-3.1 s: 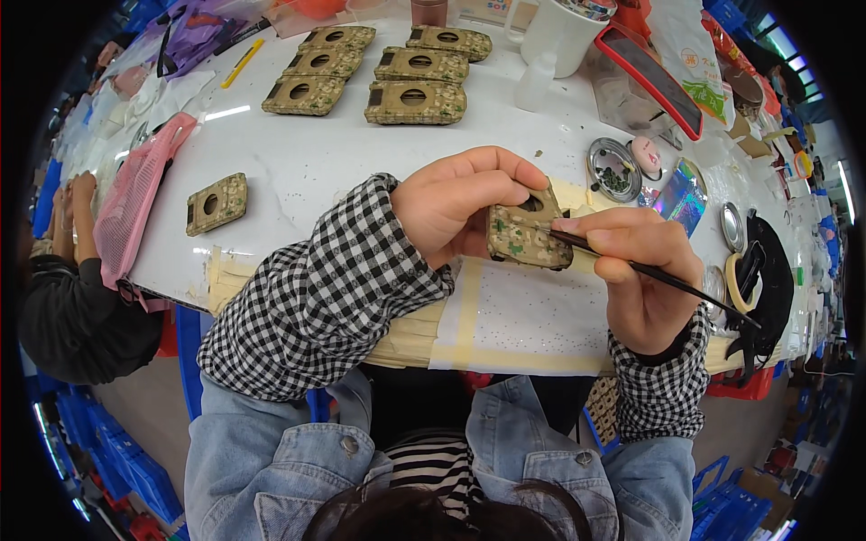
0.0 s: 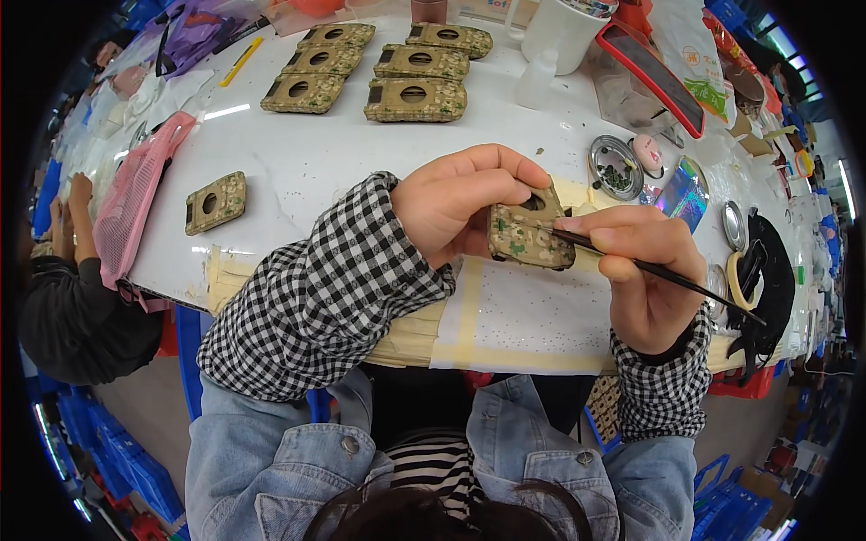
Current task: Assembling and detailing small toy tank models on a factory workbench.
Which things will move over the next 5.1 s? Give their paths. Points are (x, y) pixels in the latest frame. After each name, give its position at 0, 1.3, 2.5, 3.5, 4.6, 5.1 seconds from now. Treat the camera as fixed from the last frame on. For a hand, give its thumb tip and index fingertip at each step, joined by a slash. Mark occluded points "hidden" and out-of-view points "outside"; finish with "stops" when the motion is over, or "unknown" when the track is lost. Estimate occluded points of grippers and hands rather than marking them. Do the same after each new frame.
camouflage toy tank hull: hidden (523, 223) (530, 239) (527, 235) (510, 226) (511, 229)
black tweezers: (654, 269) (677, 273) (662, 271) (685, 266) (667, 333) (667, 337)
thin glue applicator needle: hidden (639, 214) (599, 242) (648, 226) (618, 216) (618, 216)
right hand: (579, 264)/(592, 233) (652, 235)/(664, 219) (623, 233)/(624, 228) (668, 223)/(676, 222) (651, 323)/(633, 320) (650, 327)/(633, 324)

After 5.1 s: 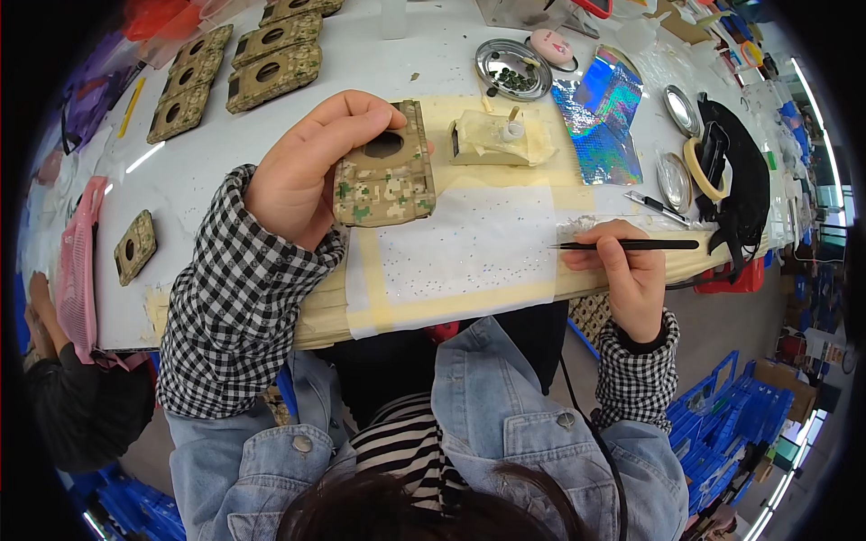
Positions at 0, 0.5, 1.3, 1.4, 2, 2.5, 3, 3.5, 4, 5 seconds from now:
camouflage toy tank hull: (384, 168) (385, 168) (385, 167) (385, 167) (386, 167) (396, 166) (402, 171) (403, 169) (399, 166) (392, 162)
black tweezers: (626, 245) (625, 242) (626, 243) (625, 243) (627, 243) (641, 146) (562, 124) (561, 127) (565, 136) (569, 147)
right hand: (602, 237)/(583, 238) (600, 235)/(580, 238) (602, 237)/(582, 241) (601, 237)/(581, 243) (605, 235)/(585, 241) (601, 133)/(552, 140) (483, 136)/(461, 137) (474, 142)/(461, 138) unknown

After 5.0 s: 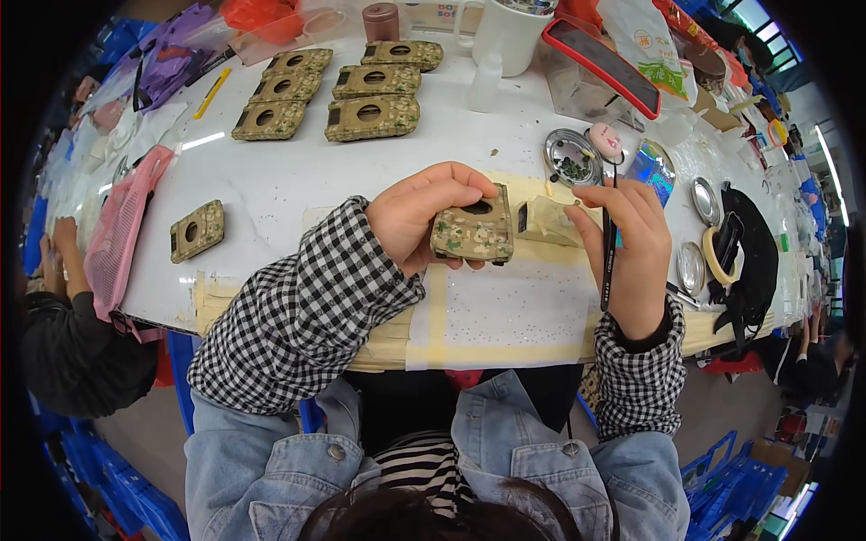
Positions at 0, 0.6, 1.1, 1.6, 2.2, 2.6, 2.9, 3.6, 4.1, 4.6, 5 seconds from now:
black tweezers: (610, 237) (664, 256) (606, 240) (603, 239) (606, 237) (652, 245) (638, 266) (549, 292) (538, 301) stops
thin glue applicator needle: (576, 204) (598, 222) (539, 223) (536, 224) (537, 222) (598, 211) (568, 219) stops
left hand: (469, 189)/(487, 193) (470, 192)/(489, 199) (475, 197)/(495, 205) (476, 197)/(496, 203) (475, 198)/(494, 204) (472, 190)/(491, 194) (465, 177)/(484, 182) (466, 173)/(488, 174) stops
right hand: (581, 211)/(593, 197) (614, 216)/(622, 205) (566, 208)/(558, 208) (561, 210)/(557, 211) (571, 205)/(563, 207) (626, 204)/(631, 208) (617, 238)/(625, 196) (509, 311)/(510, 303) (498, 315)/(500, 310) unknown

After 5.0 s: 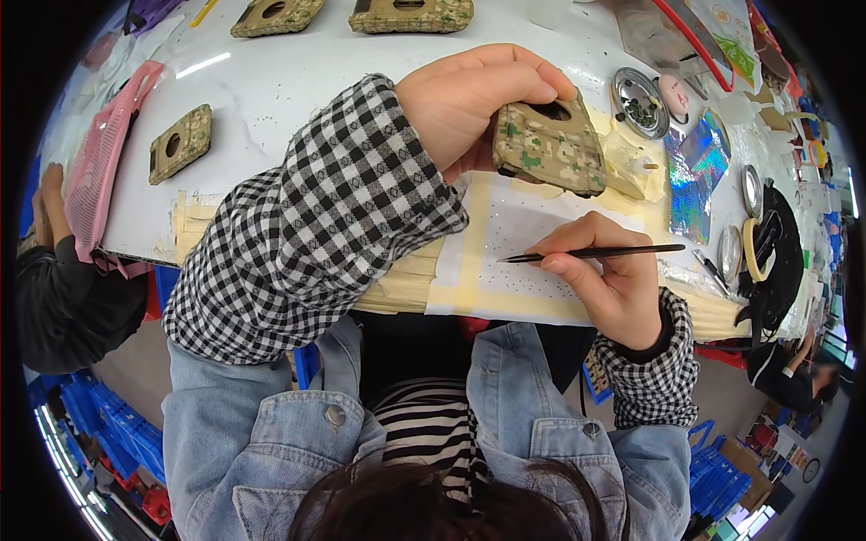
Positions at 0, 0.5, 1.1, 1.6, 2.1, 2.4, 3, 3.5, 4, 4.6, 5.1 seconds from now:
camouflage toy tank hull: (549, 141) (547, 136) (528, 159) (533, 166) stops
black tweezers: (595, 253) (607, 254) (744, 206) (732, 195) (728, 194) stops
left hand: (541, 86)/(563, 96) (539, 82)/(563, 90) (545, 102)/(564, 112) (554, 114)/(572, 127) (551, 121)/(576, 134) stops
right hand: (546, 264)/(549, 255) (558, 262)/(560, 256) (727, 194)/(700, 180) (688, 188)/(671, 173) unknown

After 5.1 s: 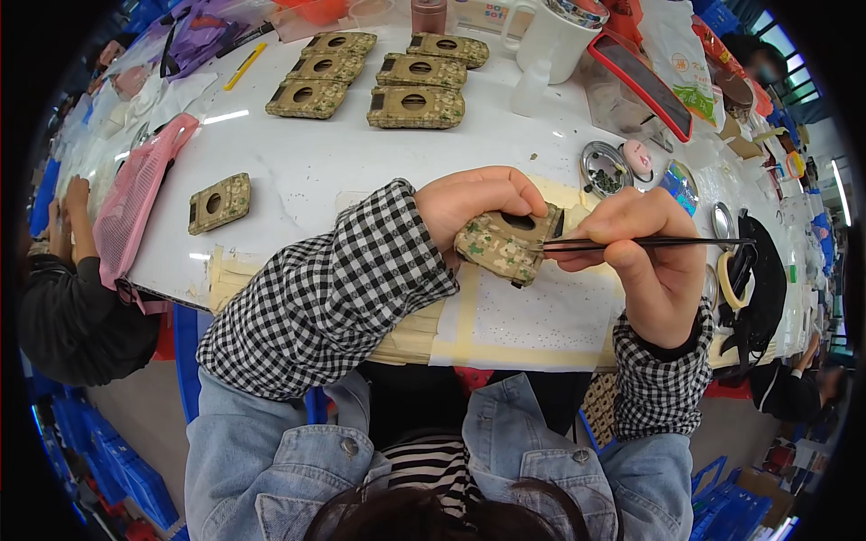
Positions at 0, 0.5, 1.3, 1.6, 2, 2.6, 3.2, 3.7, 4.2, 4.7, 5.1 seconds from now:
camouflage toy tank hull: (509, 241) (509, 241) (507, 243) (508, 244) (507, 243) (507, 243) (507, 243) (507, 243) (507, 222) (253, 267) (236, 267)
black tweezers: (645, 242) (644, 244) (642, 243) (642, 243) (642, 243) (641, 245) (640, 247) (642, 247) (701, 241) (716, 258) (757, 300)
right hand: (606, 248)/(600, 234) (608, 248)/(596, 239) (607, 247)/(597, 237) (611, 247)/(597, 242) (606, 247)/(597, 242) (611, 249)/(595, 239) (605, 250)/(591, 240) (607, 250)/(595, 241) (716, 250)/(679, 208) (721, 258)/(689, 206) (771, 330)/(755, 261)

